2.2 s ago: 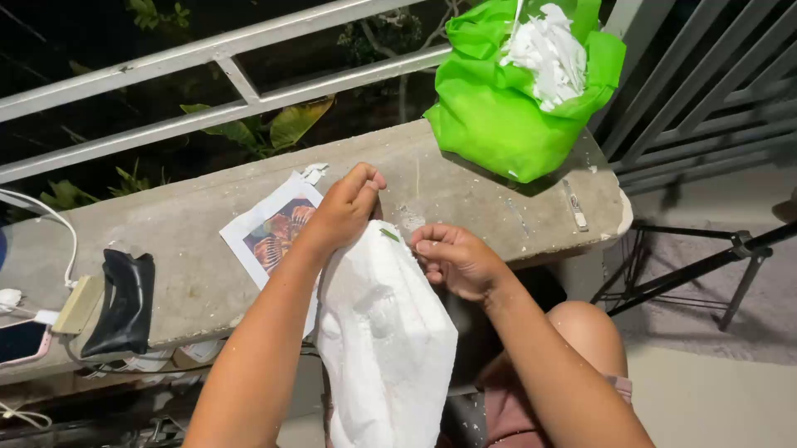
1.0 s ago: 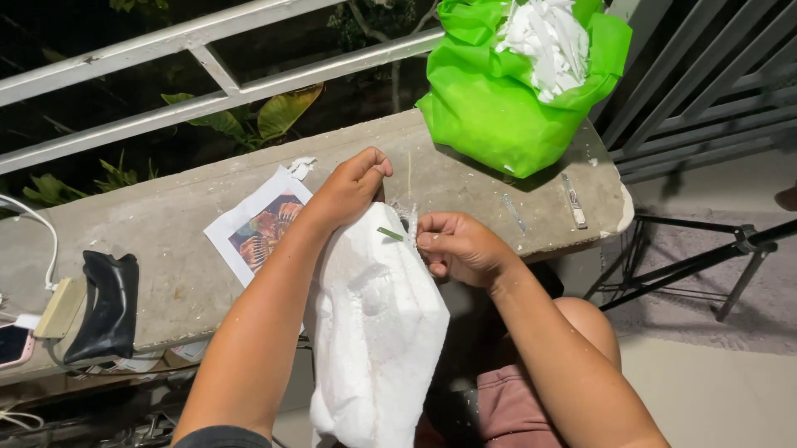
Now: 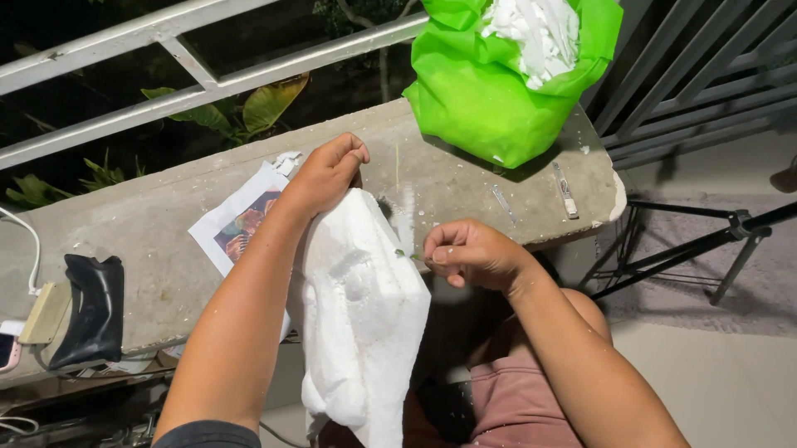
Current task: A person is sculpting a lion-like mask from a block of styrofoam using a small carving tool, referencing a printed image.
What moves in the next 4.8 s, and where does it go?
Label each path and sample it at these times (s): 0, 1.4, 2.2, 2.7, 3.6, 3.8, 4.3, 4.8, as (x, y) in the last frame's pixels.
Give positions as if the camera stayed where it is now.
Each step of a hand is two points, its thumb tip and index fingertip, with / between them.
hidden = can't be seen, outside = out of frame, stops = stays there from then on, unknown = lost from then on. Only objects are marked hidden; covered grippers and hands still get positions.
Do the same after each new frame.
white styrofoam lion mask: (361, 311) (363, 278) (360, 272) (349, 264) (329, 346) (335, 346) (346, 353) (359, 353)
green carving blade: (410, 256) (416, 222) (424, 227) hidden hidden hidden (508, 203) (508, 203)
thin white styrofoam strip: hidden hidden hidden (465, 208) (448, 211) stops
left hand: (355, 154)/(366, 163) (363, 127)/(372, 137) (362, 120)/(372, 131) (346, 122)/(350, 133) (274, 180)/(277, 195) (279, 184)/(285, 201) (296, 194)/(304, 211) (322, 194)/(326, 213)
right hand: (430, 258)/(428, 255) (432, 220)/(432, 220) (442, 223)/(443, 223) (463, 210)/(460, 208) (486, 203)/(473, 183) (496, 203)/(480, 196) (454, 286)/(477, 277) (478, 271)/(486, 266)

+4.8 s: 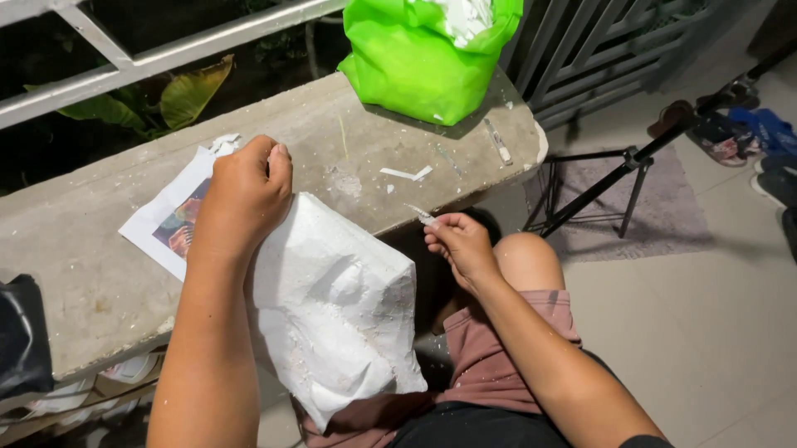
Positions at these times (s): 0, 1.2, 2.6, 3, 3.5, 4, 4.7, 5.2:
white styrofoam lion mask: (336, 305) (326, 305) (357, 235) (380, 174) (342, 158) (290, 161) (354, 195) (358, 182)
left hand: (277, 152)/(282, 173) (273, 146)/(280, 165) (327, 56)/(318, 84) (204, 84)/(201, 60) (327, 262)/(315, 239) (303, 270)/(291, 259) (337, 290)/(326, 277) (316, 280)/(324, 272)
right hand: (432, 225)/(439, 221) (422, 174)/(417, 167) (425, 249)/(413, 203) (445, 201)/(433, 177) (402, 181)/(399, 157) (440, 258)/(439, 247) (440, 265)/(432, 249) (428, 260)/(424, 245)

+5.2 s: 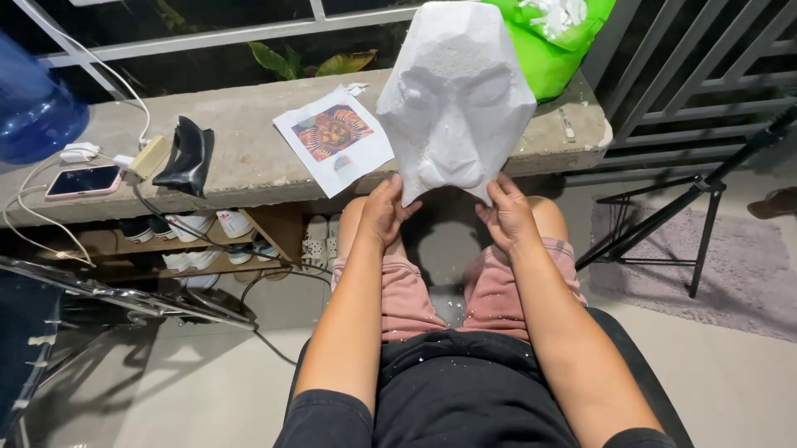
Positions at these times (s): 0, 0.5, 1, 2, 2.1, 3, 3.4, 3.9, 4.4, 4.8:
white styrofoam lion mask: (455, 102) (435, 95) (442, 94) (403, 56) (401, 55) (394, 74) (396, 71) (401, 58) stops
left hand: (399, 175)/(406, 174) (406, 183)/(402, 173) (412, 184)/(409, 176) (344, 183)/(348, 189) (336, 186)/(340, 193) (391, 220)/(401, 216) (422, 218)/(428, 214) (442, 200)/(442, 197) (441, 209)/(447, 207) (438, 206)/(448, 205)
right hand: (489, 180)/(489, 170) (476, 181)/(477, 174) (483, 185)/(490, 175) (442, 112)/(446, 112) (438, 112)/(442, 113) (433, 124)/(438, 124) (433, 124)/(438, 123) (437, 120)/(441, 117) stops

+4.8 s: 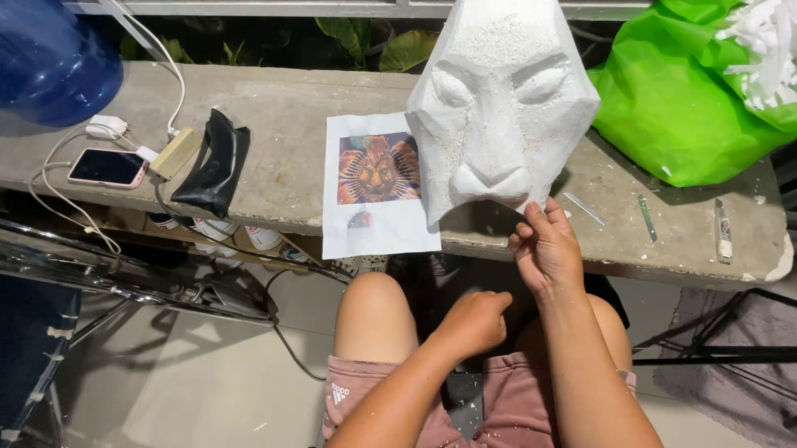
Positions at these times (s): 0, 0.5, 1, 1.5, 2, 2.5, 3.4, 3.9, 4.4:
dark metal carving blade: (584, 209) (584, 209) (584, 209) (584, 209) (584, 209) (584, 209) (584, 209) (573, 204) (566, 216)
left hand: (496, 311)/(510, 307) (511, 310)/(505, 306) (513, 312)/(509, 305) (513, 313)/(509, 303) (514, 313)/(511, 302) (503, 284)/(507, 270) (479, 191)/(478, 176) (477, 187)/(482, 182) (470, 196)/(474, 196)
right hand: (530, 202)/(537, 196) (532, 202)/(536, 195) (532, 203)/(536, 196) (534, 202)/(537, 196) (534, 204)/(538, 196) (538, 203)/(543, 199) (568, 211)/(568, 207) (592, 209)/(599, 211) (589, 210)/(594, 204)

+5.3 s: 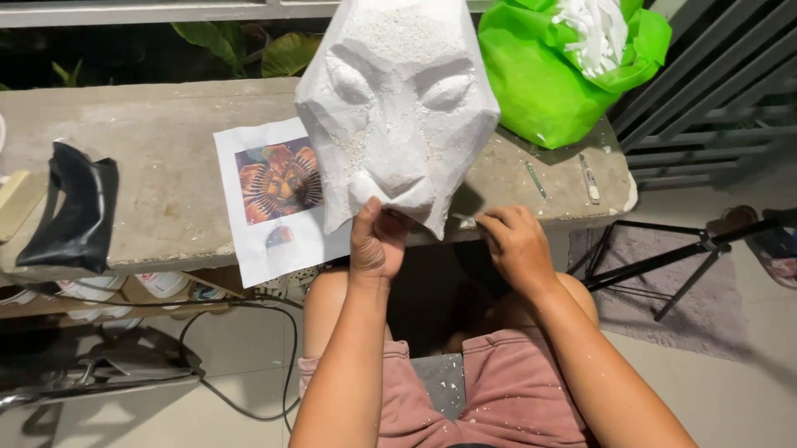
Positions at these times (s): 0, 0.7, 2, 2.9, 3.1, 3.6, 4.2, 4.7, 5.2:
white styrofoam lion mask: (396, 109) (411, 119) (433, 123) (428, 123) (428, 124) (428, 124) (434, 124) (436, 128) (436, 131)
dark metal carving blade: (466, 219) (496, 192) (482, 174) (429, 172) (427, 175) (427, 175) (425, 176) (427, 180) (432, 184)
left hand: (375, 197)/(381, 176) (380, 191)/(389, 176) (416, 197)/(420, 182) (419, 193)/(421, 188) (420, 196)/(423, 190) (419, 195)/(423, 191) (424, 202)/(426, 199) (428, 196)/(429, 197) (429, 192)/(430, 195)
right hand: (485, 230)/(477, 219) (505, 209)/(502, 198) (497, 188)/(494, 177) (448, 188)/(444, 179) (447, 191)/(441, 183) (448, 194)/(440, 187) (449, 197)/(441, 192) (452, 200)/(444, 193) (455, 204)/(447, 195)

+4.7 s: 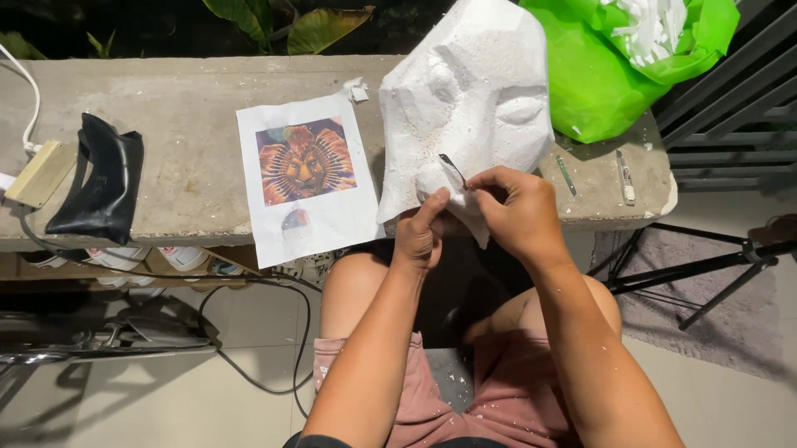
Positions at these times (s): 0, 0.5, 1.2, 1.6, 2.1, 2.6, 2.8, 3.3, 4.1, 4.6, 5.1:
white styrofoam lion mask: (464, 115) (465, 118) (455, 116) (491, 149) (503, 153) (503, 156) (505, 157) (504, 158) stops
dark metal carving blade: (452, 171) (456, 175) (499, 155) (510, 165) (471, 192) (471, 194) (476, 191) (468, 194) (470, 199) (472, 198) (468, 206)
left hand: (451, 187)/(452, 187) (452, 182)/(453, 186) (441, 175)/(444, 170) (415, 172)/(428, 160) (428, 176)/(443, 172) (431, 176)/(445, 177) (431, 177)/(444, 176) (432, 179)/(445, 180) (443, 181)/(454, 192) (444, 179)/(454, 186) (442, 176)/(454, 182)
right hand: (477, 192)/(468, 184) (479, 197)/(471, 187) (511, 180)/(503, 165) (528, 177)/(519, 167) (497, 199)/(483, 188) (497, 199)/(481, 190) (505, 197)/(490, 187) (495, 199)/(483, 194) (497, 206)/(486, 199) (499, 210)/(490, 202) (495, 214)/(486, 207)

